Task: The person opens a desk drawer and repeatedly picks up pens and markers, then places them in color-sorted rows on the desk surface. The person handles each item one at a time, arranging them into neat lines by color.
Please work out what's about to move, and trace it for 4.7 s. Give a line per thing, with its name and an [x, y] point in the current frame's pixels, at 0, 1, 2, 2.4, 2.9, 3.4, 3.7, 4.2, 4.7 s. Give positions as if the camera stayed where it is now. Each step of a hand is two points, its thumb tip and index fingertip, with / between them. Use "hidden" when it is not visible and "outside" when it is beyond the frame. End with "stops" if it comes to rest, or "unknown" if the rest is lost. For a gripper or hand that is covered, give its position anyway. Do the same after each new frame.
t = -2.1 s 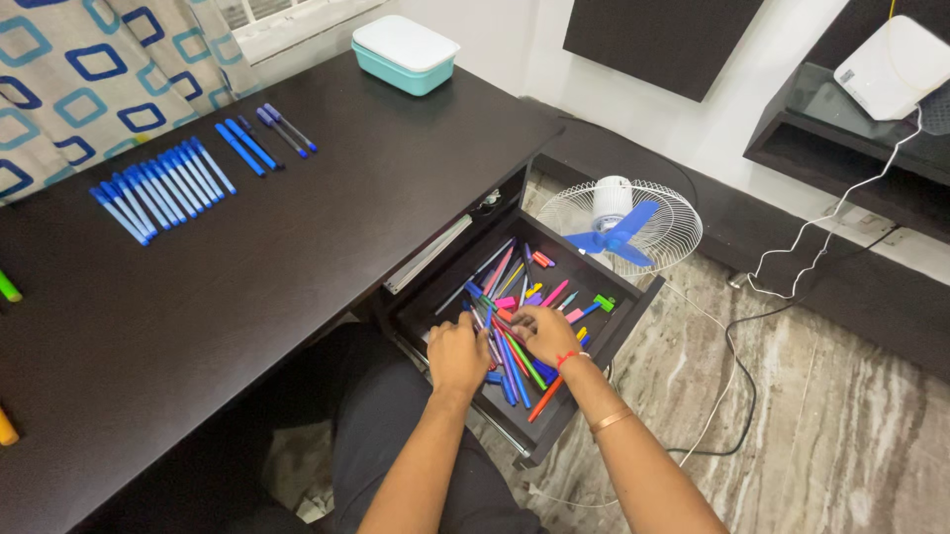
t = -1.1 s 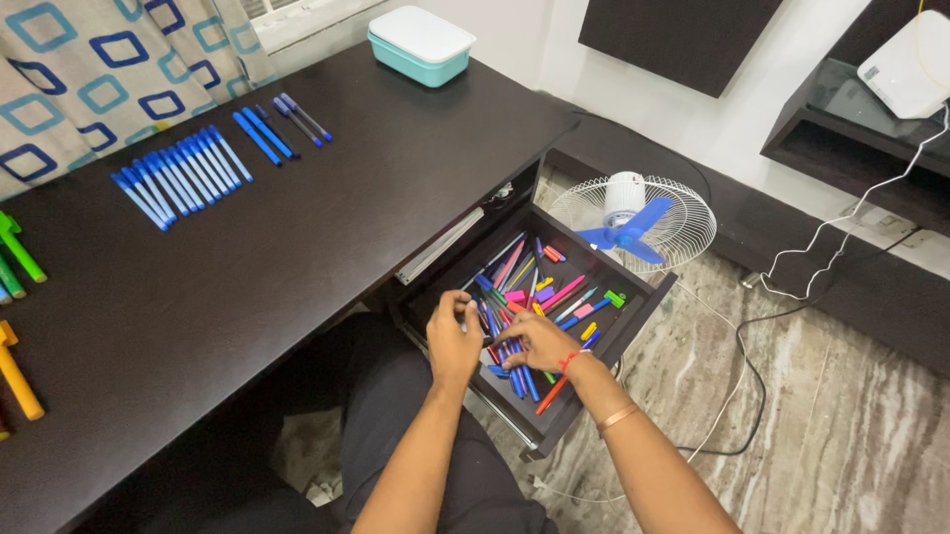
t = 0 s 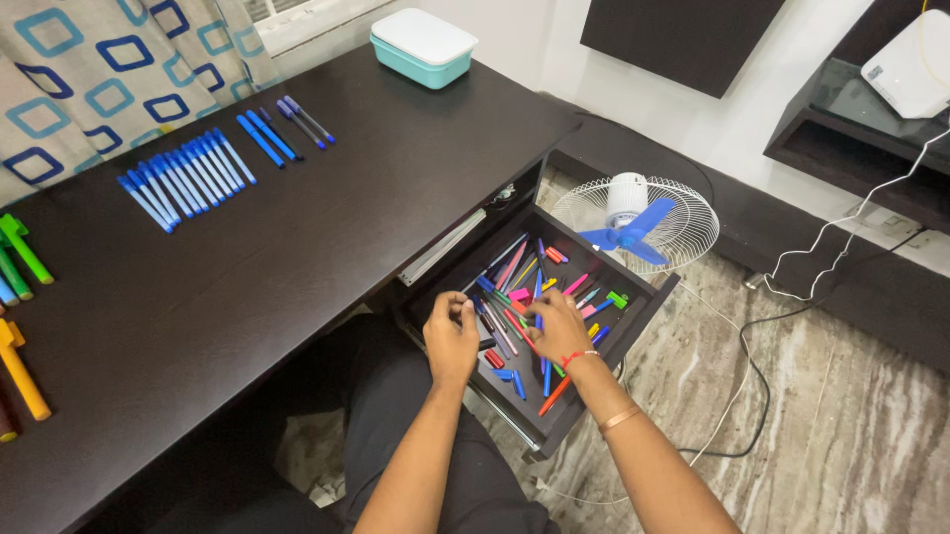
bright pink pen: [572, 289] [551, 287] [548, 304] [556, 290] [463, 189] [344, 169] [271, 185] [166, 256] [173, 273]
left hand: [468, 302]/[464, 300] [469, 303]/[464, 300] [469, 303]/[464, 300] [468, 306]/[464, 302] [448, 245]/[441, 236] [354, 184]/[348, 180] [287, 193]/[273, 180] [178, 257]/[170, 250] [183, 275]/[178, 264]
right hand: [527, 333]/[526, 315] [535, 319]/[543, 294] [540, 333]/[547, 329] [550, 299]/[559, 293] [468, 206]/[476, 192] [379, 212]/[373, 197] [332, 213]/[334, 203] [320, 203]/[337, 204] [318, 204]/[335, 203]

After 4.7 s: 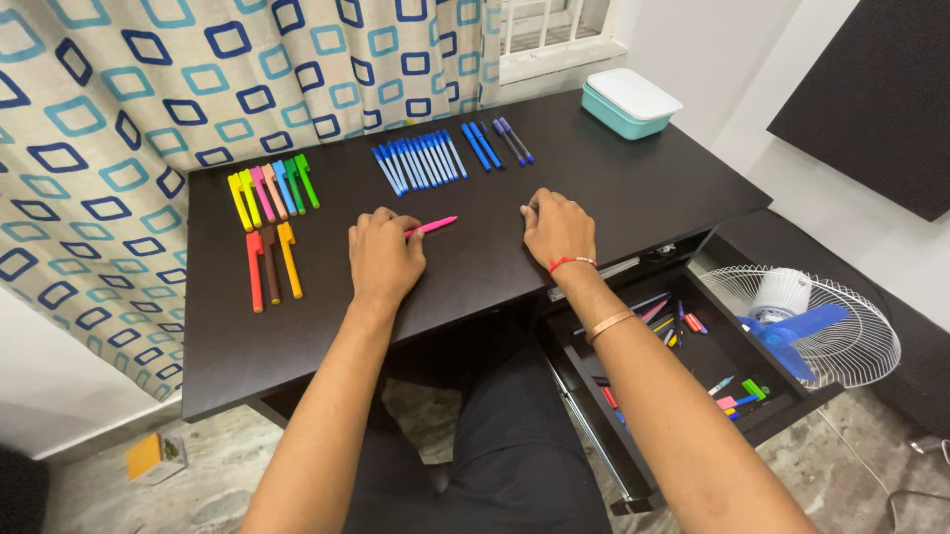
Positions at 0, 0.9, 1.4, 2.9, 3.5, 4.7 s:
bright pink pen cap: [643, 342] [643, 342] [643, 342] [643, 342] [643, 342] [645, 362]
left hand: [419, 233]/[417, 225] [428, 240]/[423, 229] [410, 229]/[408, 218] [561, 214]/[557, 206] [567, 223]/[563, 221] [567, 224]/[563, 222]
right hand: [523, 209]/[535, 211] [526, 210]/[537, 213] [526, 210]/[537, 214] [556, 216]/[555, 221] [694, 325]/[693, 322] [645, 373]/[648, 352]

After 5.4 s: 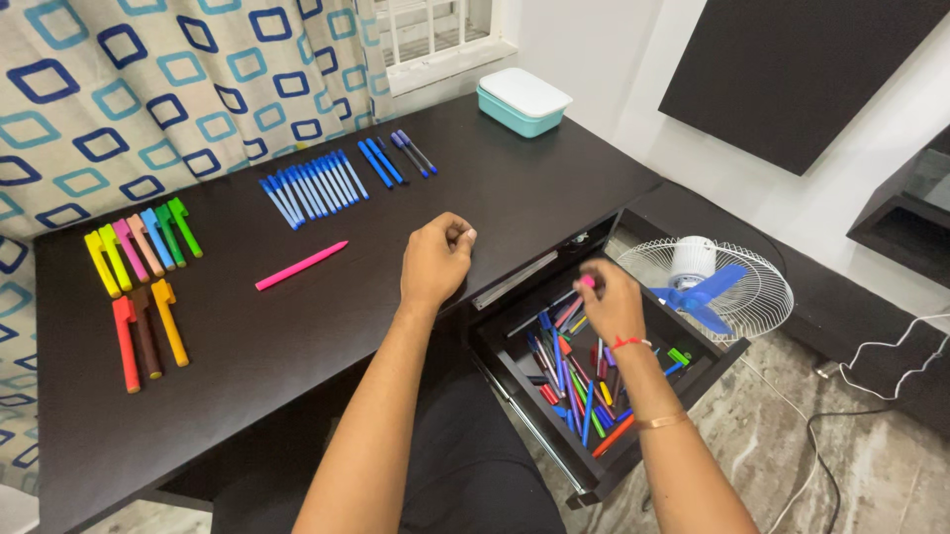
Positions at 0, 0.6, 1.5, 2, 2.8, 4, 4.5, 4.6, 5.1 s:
bright pink pen: [301, 266] [301, 266] [301, 266] [306, 261] [300, 251] [305, 253] [311, 252] [311, 253] [227, 254]
bright pink pen cap: [588, 280] [454, 204] [424, 224] [404, 223] [351, 238] [324, 247] [328, 244] [324, 240] [221, 230]
left hand: [471, 234]/[468, 235] [443, 216]/[433, 205] [394, 253]/[387, 243] [302, 256]/[295, 249] [290, 254]/[290, 256] [289, 252]/[294, 255] [299, 252]/[298, 252] [310, 255]/[304, 249] [224, 252]/[210, 257]
right hand: [579, 285]/[584, 270] [448, 207]/[445, 196] [412, 230]/[424, 204] [396, 228]/[404, 207] [346, 249]/[354, 226] [335, 239]/[339, 233] [335, 243]/[337, 227] [336, 239]/[337, 220] [340, 229]/[350, 212]

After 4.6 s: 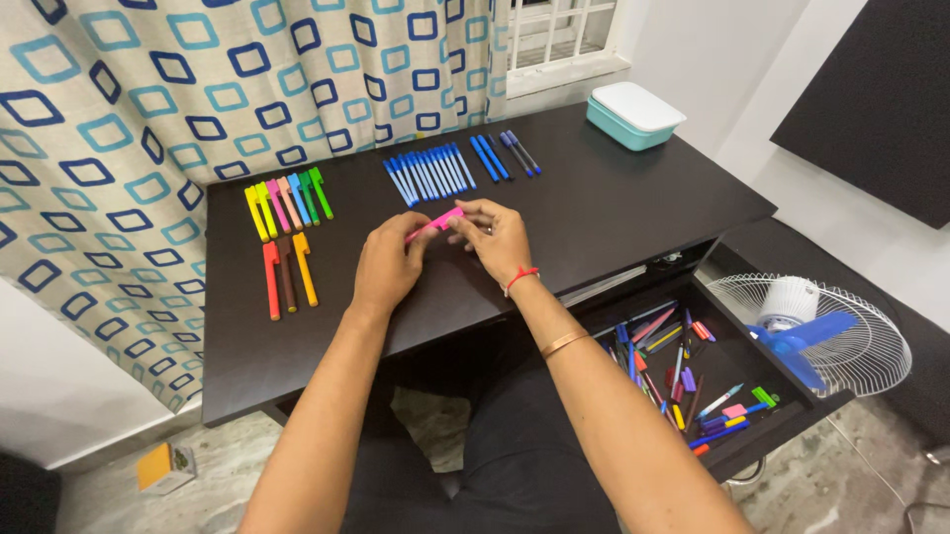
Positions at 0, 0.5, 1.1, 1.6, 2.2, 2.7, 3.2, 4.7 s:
bright pink pen: [426, 230] [360, 221] [326, 265] stops
bright pink pen cap: [448, 218] [366, 199] [315, 232] [311, 240] stops
left hand: [434, 230]/[428, 224] [364, 218]/[351, 221] [318, 247]/[297, 248] [328, 255]/[297, 255] [320, 254]/[301, 255] [309, 251]/[292, 242] [317, 256]/[295, 243] [496, 197]/[491, 205]
right hand: [452, 221]/[454, 204] [458, 212]/[466, 198] [455, 220]/[458, 215] [456, 221]/[458, 219] [458, 222]/[460, 220] [459, 221]/[460, 219] [457, 222]/[459, 220] [509, 202]/[512, 200]

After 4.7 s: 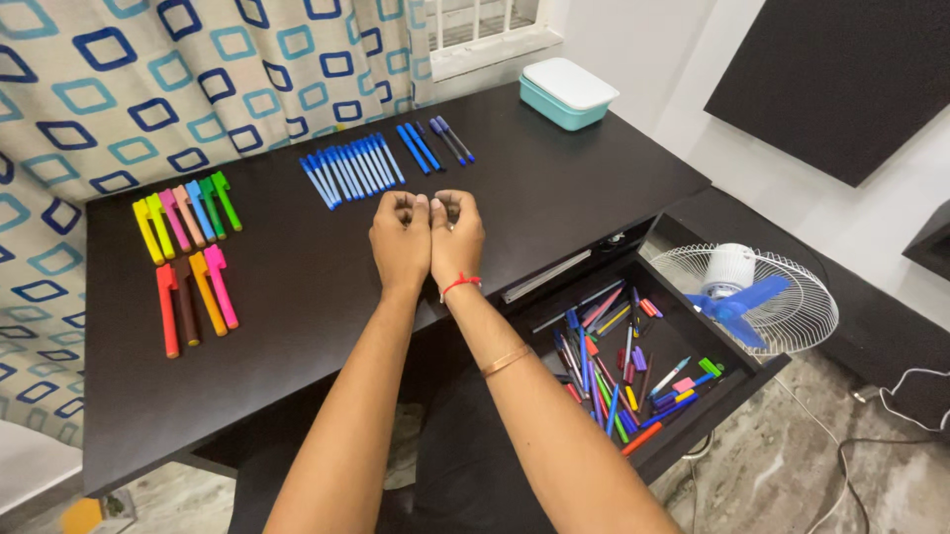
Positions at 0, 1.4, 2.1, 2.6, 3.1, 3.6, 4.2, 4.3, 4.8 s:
left hand: [420, 197]/[416, 206] [457, 222]/[449, 226] stops
right hand: [436, 200]/[440, 198] [613, 352]/[614, 328] [596, 359]/[606, 339] [576, 365]/[582, 336] [609, 358]/[614, 336] [607, 374]/[600, 325] [611, 363]/[613, 339] [615, 362]/[623, 347] [605, 358]/[619, 353]

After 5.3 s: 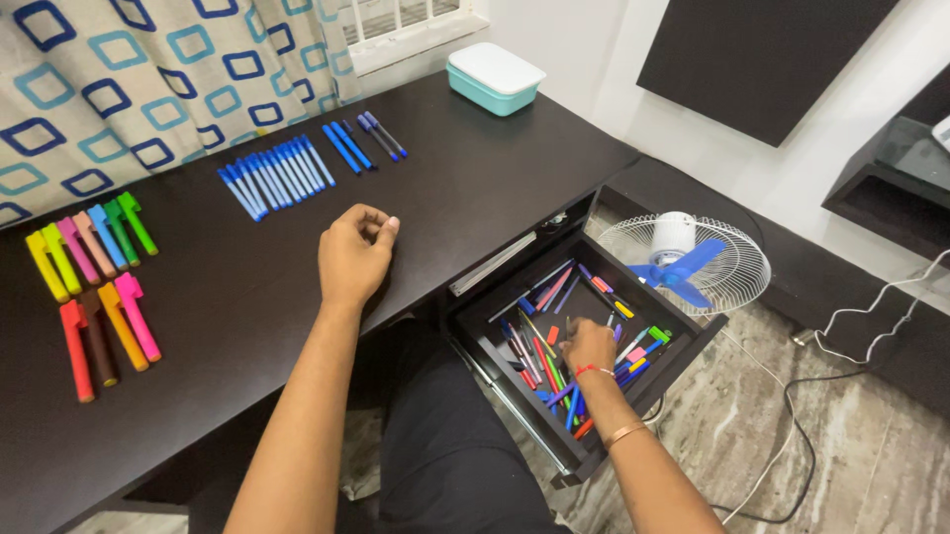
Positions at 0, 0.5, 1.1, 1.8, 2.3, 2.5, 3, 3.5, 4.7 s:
thin yellow striped pen: [568, 329] [577, 286] [477, 189] [385, 190] [371, 191] [341, 214] [281, 255] [286, 264] [278, 265]
left hand: [393, 221]/[388, 226] [377, 218]/[376, 215] [384, 216]/[382, 216] [385, 220]/[380, 212] [367, 214]/[364, 208] [332, 230]/[327, 222] [274, 263]/[272, 256] [272, 260]/[263, 255] [271, 256]/[264, 246]
right hand: [562, 343]/[571, 332] [580, 299]/[587, 287] [478, 188]/[486, 174] [399, 210]/[392, 206] [389, 218]/[384, 211] [389, 219]/[384, 214] stops

